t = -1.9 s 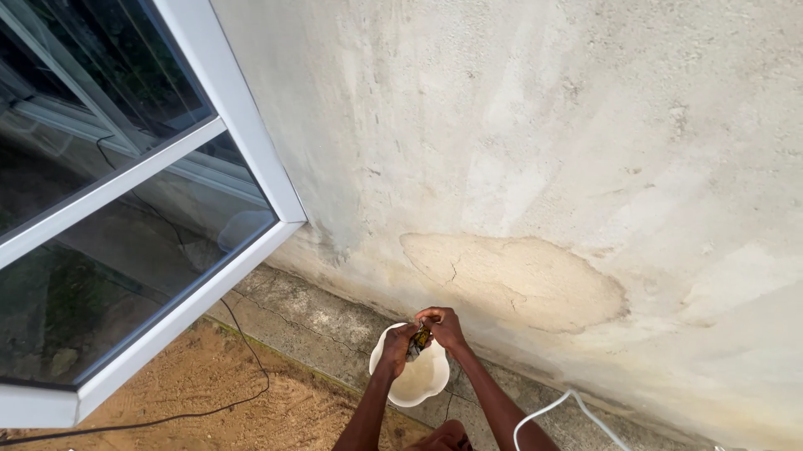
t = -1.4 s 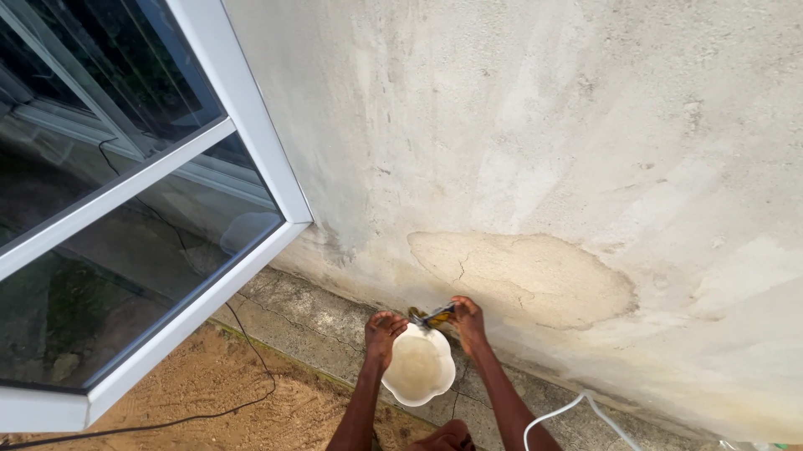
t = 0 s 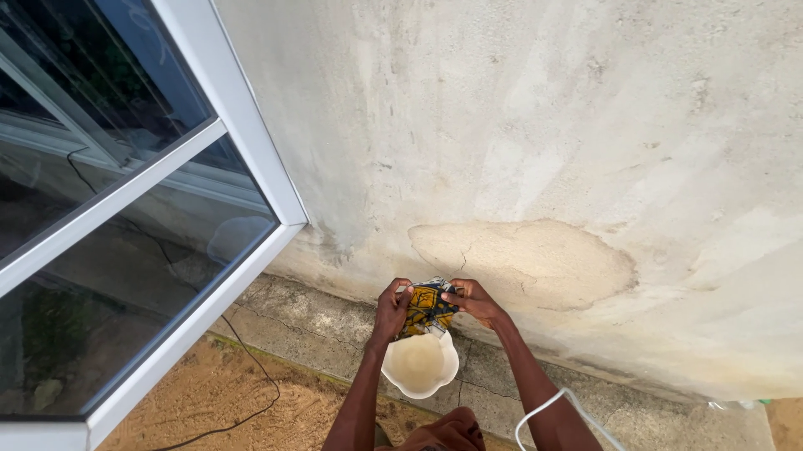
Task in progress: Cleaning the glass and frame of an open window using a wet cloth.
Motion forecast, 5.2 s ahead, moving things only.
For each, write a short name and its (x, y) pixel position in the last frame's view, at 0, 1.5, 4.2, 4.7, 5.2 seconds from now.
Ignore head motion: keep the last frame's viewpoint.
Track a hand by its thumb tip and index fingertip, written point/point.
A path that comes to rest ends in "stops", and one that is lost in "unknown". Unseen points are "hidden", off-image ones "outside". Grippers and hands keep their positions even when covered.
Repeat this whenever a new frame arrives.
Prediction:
left hand: (412, 287)/(416, 289) (389, 305)/(383, 305) (410, 326)/(402, 325) (418, 330)/(420, 336) (416, 336)/(411, 334)
right hand: (441, 294)/(444, 292) (430, 302)/(429, 316) unknown

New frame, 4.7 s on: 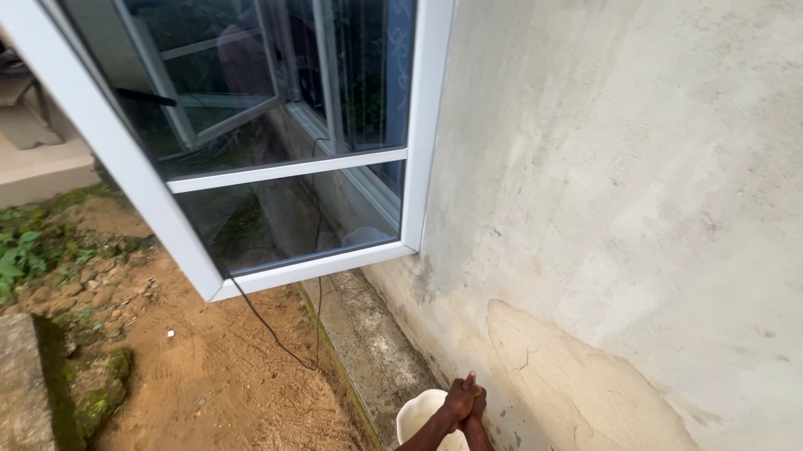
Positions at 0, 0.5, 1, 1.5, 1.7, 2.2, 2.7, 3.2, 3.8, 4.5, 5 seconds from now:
yellow and black patterned cloth: hidden hidden (443, 402) (399, 378) (367, 390) (303, 392) (337, 280) (219, 154) (73, 41) (66, 51) (90, 67)
left hand: (478, 389)/(477, 396) (473, 393)/(469, 389) (447, 384)/(451, 387) (395, 377)/(395, 370) (362, 383)/(359, 389) (285, 384)/(290, 389) (160, 272)/(172, 270) (114, 151)/(129, 155) (129, 137)/(112, 147) (139, 133)/(118, 151) (103, 136)/(122, 157)

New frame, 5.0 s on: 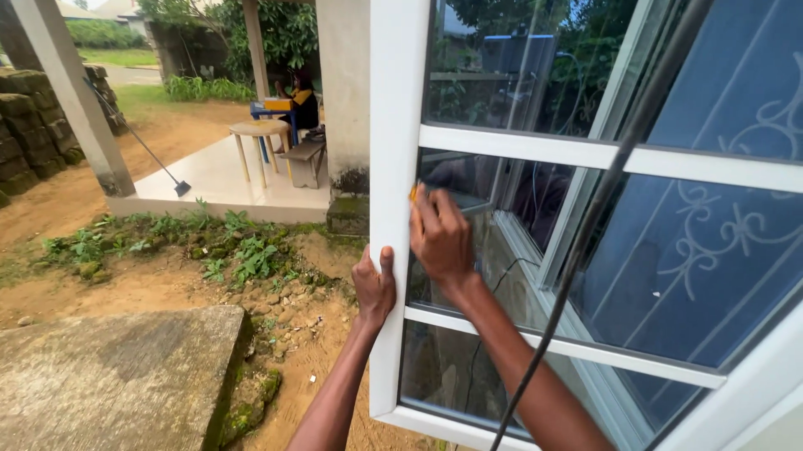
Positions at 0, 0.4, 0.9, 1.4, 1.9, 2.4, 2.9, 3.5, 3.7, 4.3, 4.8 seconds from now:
yellow and black patterned cloth: (418, 194) (425, 191) (462, 170) (434, 155) (651, 193) (704, 204) (442, 156) (417, 256) (418, 284) (425, 306) (440, 314)
right hand: (415, 202)/(417, 188) (418, 185)/(419, 178) (459, 160)/(463, 161) (439, 151)/(438, 157) (648, 181)/(645, 187) (723, 186)/(727, 185) (442, 152)/(443, 161) (416, 267)/(410, 249) (419, 296)/(410, 280) (434, 322)/(421, 307) (444, 331)/(433, 314)

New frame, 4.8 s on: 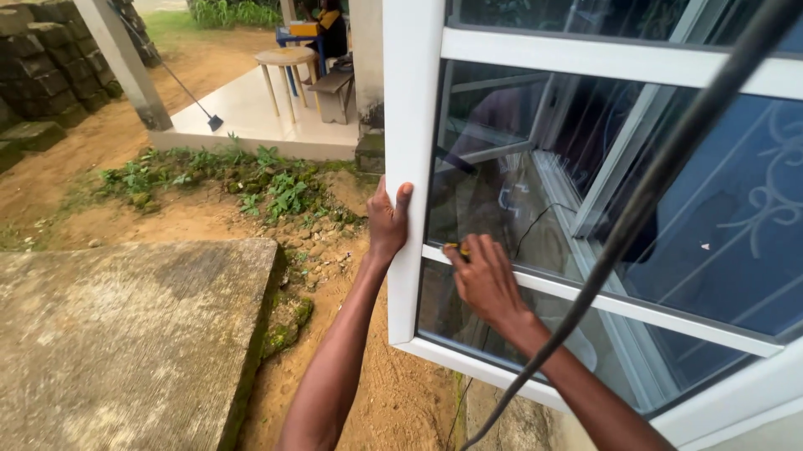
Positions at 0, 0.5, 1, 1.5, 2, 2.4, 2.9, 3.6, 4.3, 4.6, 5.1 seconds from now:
yellow and black patterned cloth: (459, 252) (436, 244) (462, 252) (479, 258) (585, 286) (524, 272) (699, 318) (521, 270) (718, 315) (691, 317) outside
left hand: (412, 186)/(407, 189) (414, 184)/(407, 190) (412, 185)/(408, 191) (418, 187)/(409, 192) (426, 187)/(415, 196) (417, 186)/(411, 192) (412, 192)/(402, 205) (420, 193)/(414, 204) (422, 189)/(412, 203) (415, 193)/(403, 206) (408, 198)/(398, 211)
right hand: (462, 269)/(451, 251) (443, 259)/(430, 243) (466, 267)/(454, 249) (481, 270)/(469, 258) (578, 292)/(564, 275) (524, 281)/(510, 267) (691, 324)/(671, 309) (522, 278)/(518, 269) (714, 320)/(711, 311) (666, 315)/(683, 305) outside

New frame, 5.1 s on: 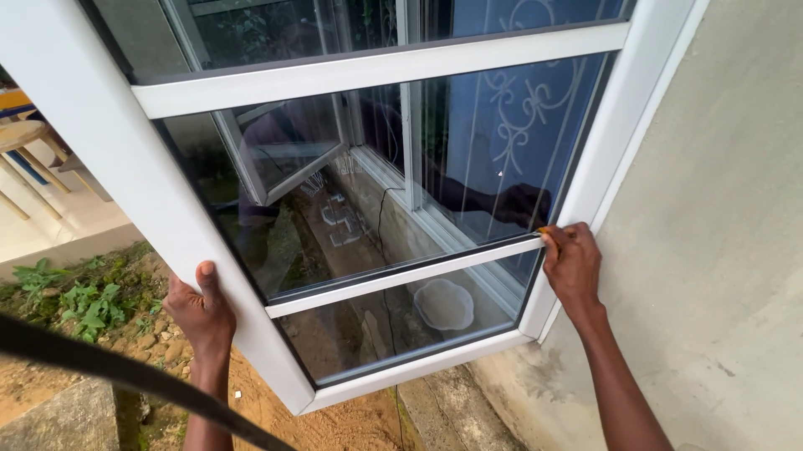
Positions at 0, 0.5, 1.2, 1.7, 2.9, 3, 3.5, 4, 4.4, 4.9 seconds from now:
yellow and black patterned cloth: (546, 233) (515, 243) (495, 246) (482, 258) (556, 223) (558, 207) (592, 110) (580, 149) (598, 83) (530, 100)
left hand: (203, 266)/(203, 282) (196, 272)/(202, 288) (247, 265)/(158, 255) (232, 255)/(160, 264) (235, 256)/(171, 261) (235, 257)/(171, 262) (238, 257)/(175, 262) (238, 257)/(173, 260) (239, 259)/(174, 259) (243, 255)/(181, 258)
right hand: (545, 235)/(544, 230) (520, 254)/(503, 243) (496, 252)/(485, 243) (488, 264)/(476, 252) (554, 221)/(560, 217) (559, 197)/(566, 194) (599, 91)/(603, 94) (582, 131)/(590, 133) (603, 71)/(604, 69) (539, 70)/(553, 69)

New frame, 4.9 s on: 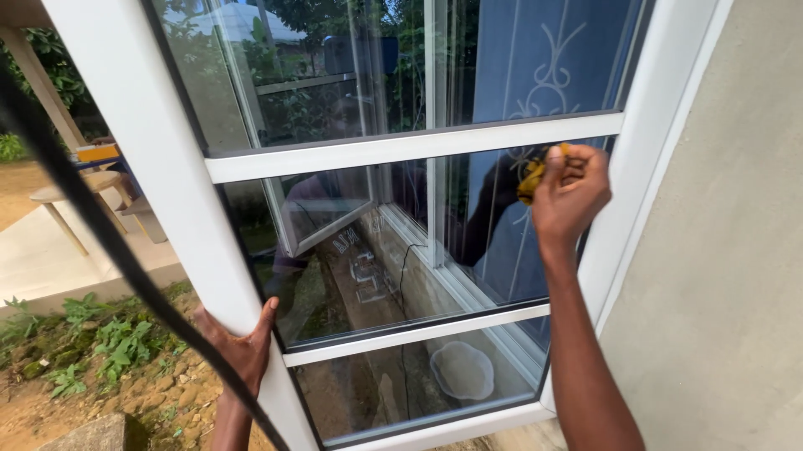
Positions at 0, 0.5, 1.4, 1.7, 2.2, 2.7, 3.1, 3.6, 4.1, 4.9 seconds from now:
yellow and black patterned cloth: (543, 174) (436, 184) (232, 194) (233, 203) (256, 250) (293, 348) (303, 345) (296, 349) (407, 329) (575, 310)
left hand: (275, 301)/(221, 300) (273, 302)/(226, 301) (284, 300)/(230, 293) (280, 304)/(233, 294) (238, 309)/(233, 291) (232, 310)/(228, 291) (235, 311)/(230, 295) (235, 311)/(229, 294) (236, 298)/(234, 306) (231, 317)/(228, 310)
right hand: (551, 148)/(564, 149) (421, 172)/(433, 167) (226, 209)/(213, 195) (231, 217)/(213, 188) (243, 272)/(241, 245) (294, 372)/(275, 347) (315, 361)/(296, 350) (314, 364)/(287, 352) (427, 343)/(397, 326) (590, 329)/(584, 295)

